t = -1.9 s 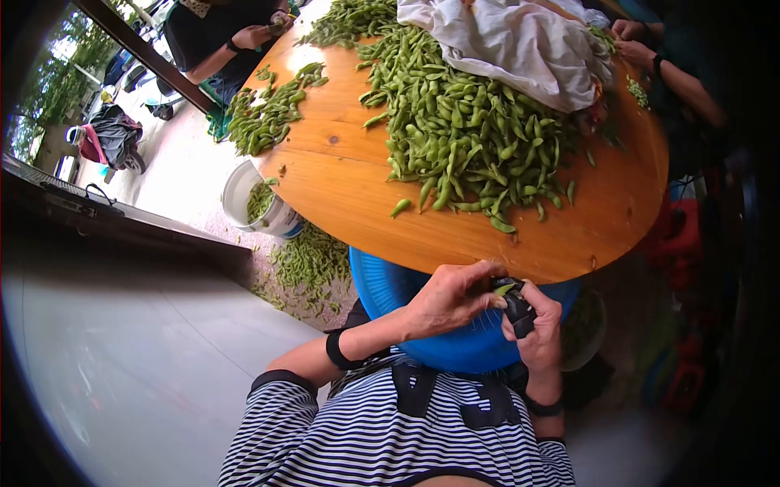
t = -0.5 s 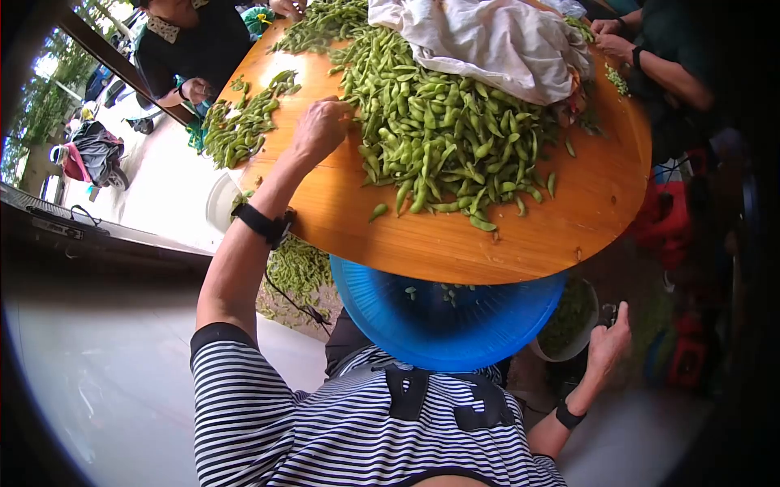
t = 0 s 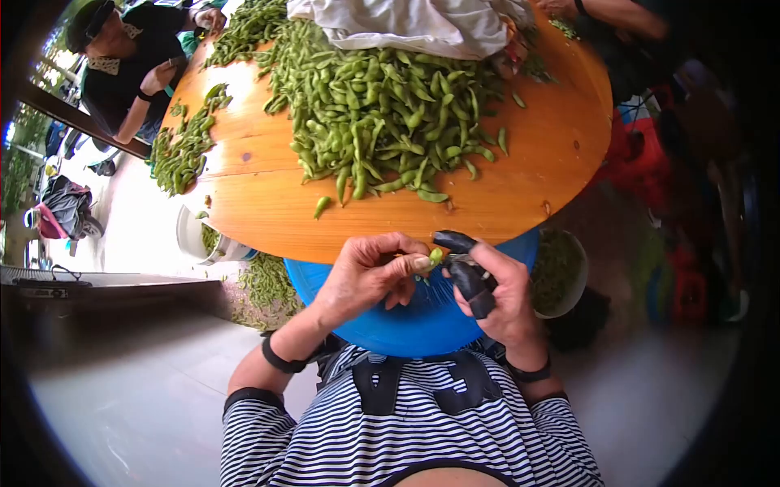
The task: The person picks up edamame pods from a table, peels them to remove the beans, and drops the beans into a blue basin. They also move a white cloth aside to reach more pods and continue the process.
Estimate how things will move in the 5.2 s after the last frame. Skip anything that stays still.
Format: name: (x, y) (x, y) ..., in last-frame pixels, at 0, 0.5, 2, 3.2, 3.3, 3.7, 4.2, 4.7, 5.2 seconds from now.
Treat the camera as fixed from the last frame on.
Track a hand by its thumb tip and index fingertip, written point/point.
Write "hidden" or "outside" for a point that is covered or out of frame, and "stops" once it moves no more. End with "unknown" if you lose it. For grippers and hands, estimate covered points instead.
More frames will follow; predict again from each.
green edamame pod: (435, 257) (441, 251) (436, 262) (436, 266) (433, 264) (428, 264) (424, 273) (448, 278) (438, 287)
left hand: (423, 260)/(426, 261) (432, 257)/(429, 252) (435, 274)/(435, 270) (435, 280)/(428, 263) (431, 281)/(428, 261) (420, 265)/(436, 255) (424, 282)/(443, 258) (445, 289)/(440, 267) (426, 286)/(437, 280)
right hand: (464, 280)/(458, 269) (457, 280)/(457, 269) (453, 269)/(453, 266) (445, 292)/(442, 280) (447, 294)/(444, 279) (439, 293)/(443, 271) (443, 297)/(444, 277) (466, 303)/(464, 286) (469, 303)/(463, 288)

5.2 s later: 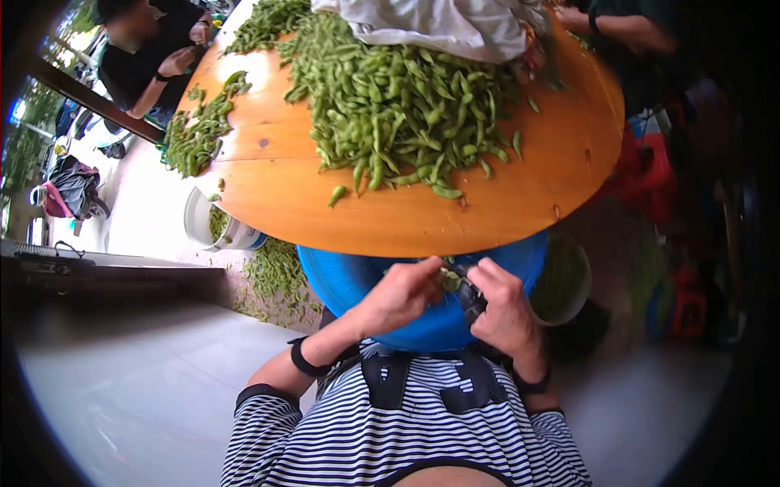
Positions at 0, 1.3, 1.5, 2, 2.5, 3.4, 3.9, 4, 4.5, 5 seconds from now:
green edamame pod: hidden hidden hidden (454, 229) (460, 254) (450, 255) (450, 254) (454, 250) (594, 258) hidden
short green edamame pod: (336, 195) (336, 195) (336, 195) (336, 195) (336, 195) (336, 195) (336, 195) (336, 195) (336, 195) (392, 224)
left hand: (436, 280)/(447, 275) (300, 75)/(295, 75) (276, 66)/(272, 66) (447, 245)/(436, 242) (450, 263)/(443, 248) (449, 260)/(464, 247) (444, 258)/(465, 238) (445, 259)/(465, 241) (360, 235)/(372, 220) (343, 205)/(343, 198)
right hand: (477, 299)/(473, 283) (599, 287)/(604, 267) (593, 277)/(596, 255) (470, 258)/(457, 264) (481, 269)/(473, 278) (454, 291)/(469, 268) (458, 285)/(468, 260) (461, 283)/(471, 259) (601, 296)/(605, 277) (494, 273)/(487, 247)

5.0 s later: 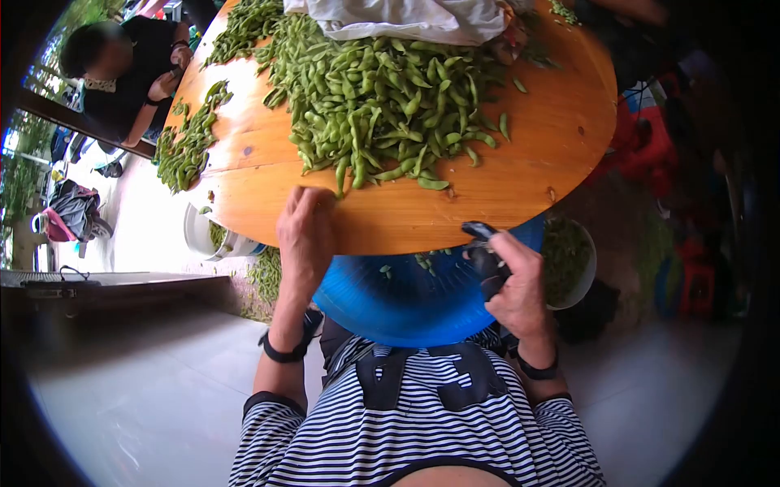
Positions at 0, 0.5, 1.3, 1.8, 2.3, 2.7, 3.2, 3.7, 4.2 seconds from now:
short green edamame pod: (379, 222) (441, 249) (446, 257) (449, 262) (451, 274) hidden hidden hidden hidden
green edamame pod: (390, 174) (390, 174) (390, 174) (390, 174) (390, 174) (402, 192) (417, 215) (433, 240) (442, 255)
left hand: (327, 206)/(327, 199) (433, 252)/(428, 255) (439, 271)/(432, 258) (445, 265)/(444, 261) (438, 278)/(449, 268) (384, 194)/(392, 177) (378, 181)/(383, 167) (428, 243)/(427, 241) (439, 258)/(433, 257)
right hand: (486, 265)/(477, 239) (456, 277)/(450, 264) (454, 290)/(453, 268) (467, 278)/(467, 258) (465, 289)/(468, 259) (604, 280)/(606, 257) (509, 261)/(500, 230) (451, 265)/(458, 253) (468, 261)/(464, 264)

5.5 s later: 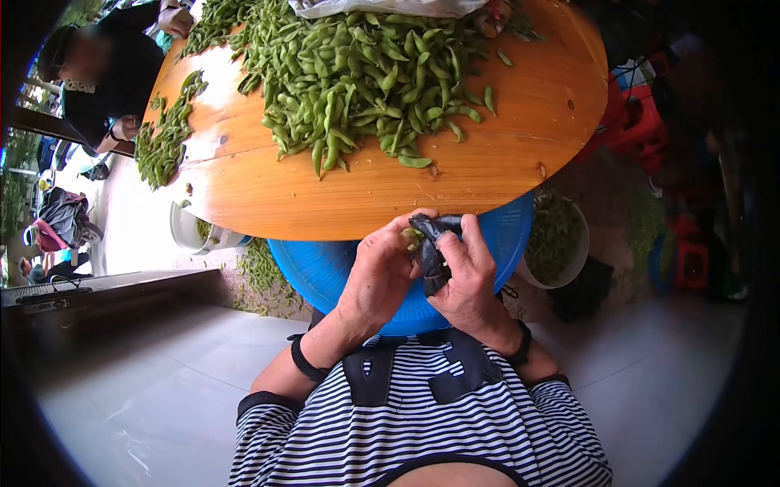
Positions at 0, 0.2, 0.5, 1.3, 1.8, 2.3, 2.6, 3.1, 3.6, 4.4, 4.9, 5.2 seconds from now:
green edamame pod: (412, 236) (430, 234) (575, 221) hidden hidden hidden hidden hidden hidden hidden hidden hidden
green edamame pod: hidden hidden hidden (433, 216) (439, 236) (440, 235) (436, 232) (432, 238) (434, 235) (437, 234) (438, 233) (433, 244)
left hand: (401, 232)/(428, 217) (423, 245)/(438, 226) (408, 216)/(419, 199) (426, 226)/(424, 227) (419, 237)/(426, 245) (430, 233)/(436, 246) (432, 232)/(433, 249) (431, 246)/(445, 237) (425, 229)/(441, 224) (422, 232)/(424, 260) (426, 237)/(428, 258) (419, 242)/(427, 255)
right hand: (427, 257)/(428, 230) (447, 253)/(450, 229) (590, 250)/(593, 229) (449, 255)/(446, 238) (496, 230)/(450, 243) (454, 257)/(460, 248) (445, 258)/(451, 241) (449, 260)/(453, 232) (450, 254)/(454, 231) (470, 240)/(443, 227) (458, 242)/(442, 234) (449, 250)/(454, 238)

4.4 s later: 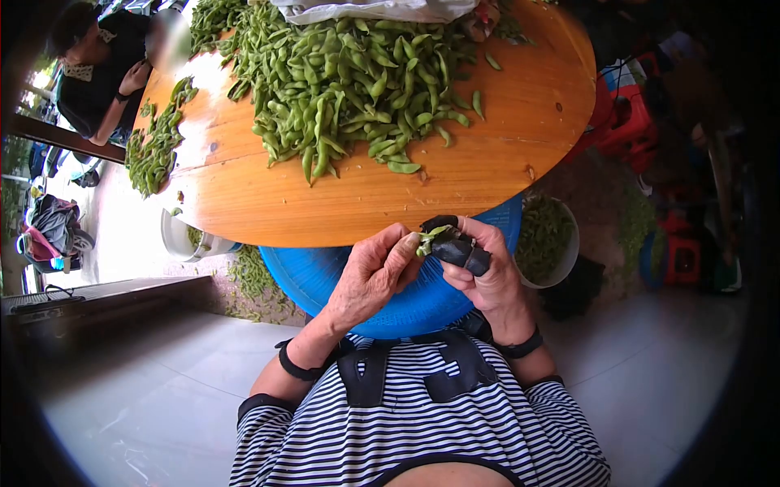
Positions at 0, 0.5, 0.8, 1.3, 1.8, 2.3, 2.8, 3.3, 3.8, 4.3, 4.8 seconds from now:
green edamame pod: hidden hidden hidden hidden (385, 151) (412, 208) (429, 236) (420, 232) (412, 219) (428, 231) (415, 220)
left hand: (413, 237)/(415, 264) (416, 242)/(419, 262) (410, 247)/(419, 260) (357, 135)/(364, 111) (376, 176)/(375, 165) (386, 223)/(392, 222) (404, 246)/(416, 243) (416, 236)/(412, 224) (413, 224)/(426, 211) (413, 231)/(429, 227) (410, 225)/(419, 221)
right hand: (461, 244)/(433, 232) (449, 246)/(432, 239) (439, 254)/(445, 242) (594, 250)/(597, 230) (453, 214)/(440, 202) (432, 238)/(429, 235) (464, 245)/(446, 249) (445, 252)/(440, 230) (427, 251)/(437, 235) (459, 230)/(446, 242) (440, 246)/(441, 211)

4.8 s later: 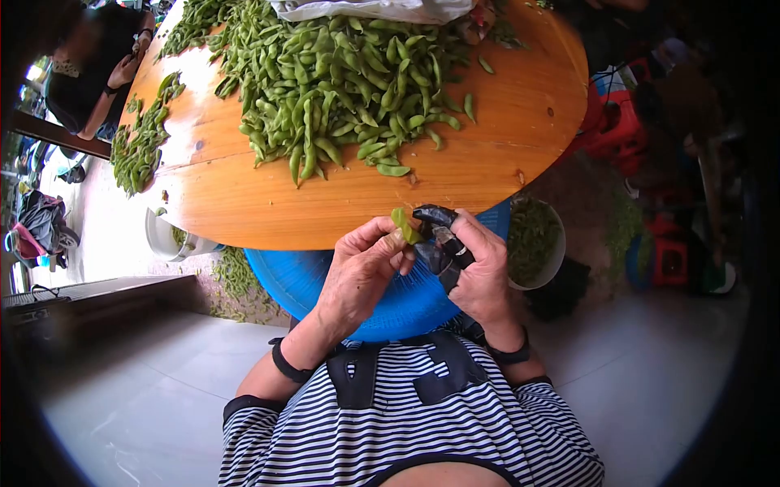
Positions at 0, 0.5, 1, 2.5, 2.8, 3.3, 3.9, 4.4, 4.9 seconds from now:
left hand: (399, 230)/(409, 226) (403, 245)/(420, 237) (379, 162)/(386, 156) (415, 229)/(410, 238) (401, 220)/(411, 238) (402, 234)/(418, 226) (414, 245)/(430, 244) (420, 249)/(419, 243) (420, 251)/(410, 247)
right hand: (430, 251)/(432, 217) (425, 264)/(422, 233) (591, 245)/(593, 230) (430, 251)/(436, 231) (428, 256)/(435, 235) (423, 258)/(429, 233) (458, 231)/(446, 220) (448, 261)/(448, 256) (438, 280)/(436, 270)

